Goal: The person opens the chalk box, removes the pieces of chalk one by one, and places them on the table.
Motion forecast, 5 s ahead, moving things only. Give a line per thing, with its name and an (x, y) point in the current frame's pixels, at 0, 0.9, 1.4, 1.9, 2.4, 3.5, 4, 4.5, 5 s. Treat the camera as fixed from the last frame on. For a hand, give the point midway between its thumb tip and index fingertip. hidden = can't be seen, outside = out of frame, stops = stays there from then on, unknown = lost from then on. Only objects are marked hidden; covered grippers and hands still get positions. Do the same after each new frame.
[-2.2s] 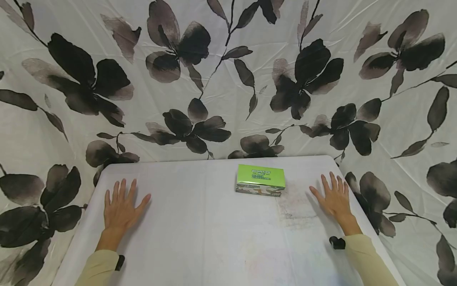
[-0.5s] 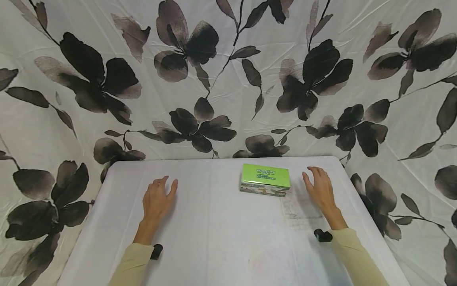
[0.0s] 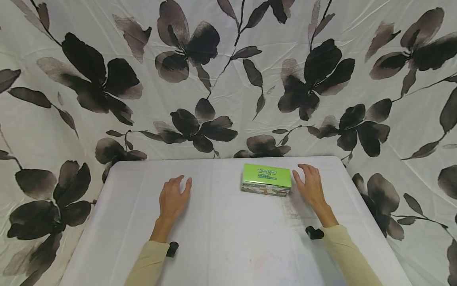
green cardboard chalk box: (266, 180) (264, 179) (255, 180) (247, 182) (241, 184) (235, 195) (234, 201) stops
left hand: (182, 178) (202, 175) (210, 175) (216, 173) (214, 175) (206, 186) (204, 192) (207, 197) (210, 201)
right hand: (289, 168) (274, 170) (265, 170) (256, 170) (252, 171) (246, 182) (245, 188) (242, 189) (229, 199)

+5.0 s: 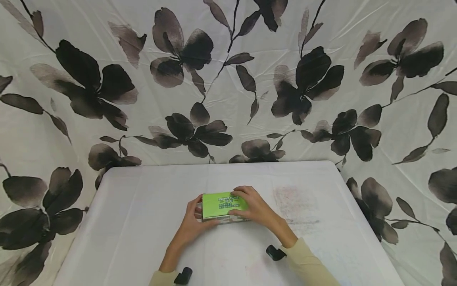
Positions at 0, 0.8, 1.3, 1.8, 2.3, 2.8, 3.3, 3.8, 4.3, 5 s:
right hand: (224, 203) (222, 204) (223, 203) (223, 201) (226, 198) (243, 191) (245, 186) stops

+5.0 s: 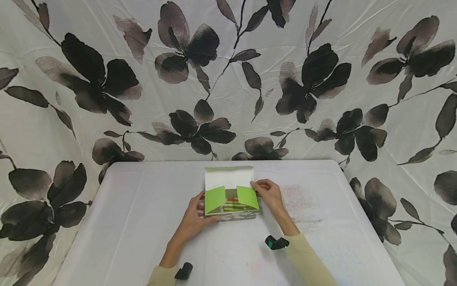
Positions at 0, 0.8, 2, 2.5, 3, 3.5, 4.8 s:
left hand: (206, 202) (206, 205) (196, 209) (195, 211) (199, 210) (195, 200) (199, 194)
right hand: (247, 182) (244, 200) (257, 202) (257, 205) (253, 202) (252, 204) (247, 201)

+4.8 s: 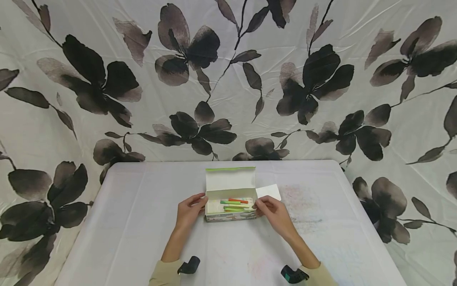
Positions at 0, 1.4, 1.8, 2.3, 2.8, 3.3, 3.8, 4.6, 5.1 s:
pale yellow chalk stick: (239, 205) (239, 205) (239, 205) (236, 203) (240, 198) (251, 183) (272, 176) (288, 184) (289, 191)
right hand: (249, 202) (232, 202) (234, 204) (234, 204) (236, 199) (246, 187) (265, 177) (280, 184) (282, 192)

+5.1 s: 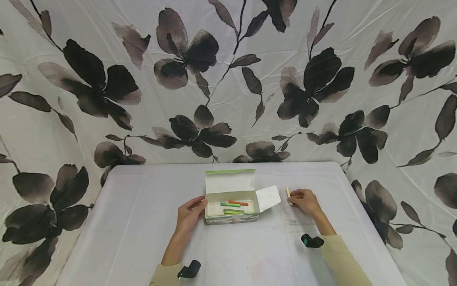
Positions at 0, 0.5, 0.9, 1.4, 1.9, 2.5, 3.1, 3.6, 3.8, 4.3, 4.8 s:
olive green chalk stick: (233, 213) (233, 213) (233, 213) (233, 213) (233, 213) (233, 213) (233, 213) (232, 212) (232, 212) (235, 205) (250, 186)
right hand: (282, 197) (282, 195) (282, 187) (267, 180) (243, 192) (230, 207) (229, 211) (230, 212) (229, 211) (232, 204) (246, 188)

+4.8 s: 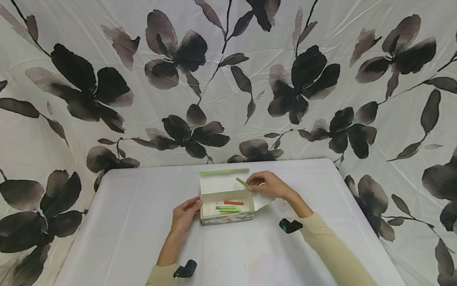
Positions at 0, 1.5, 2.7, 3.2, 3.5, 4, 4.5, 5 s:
olive green chalk stick: (243, 184) (290, 189) (290, 194) stops
right hand: (240, 186) (283, 190) (283, 185) (271, 177) (258, 177) (238, 189) (227, 201) (222, 207)

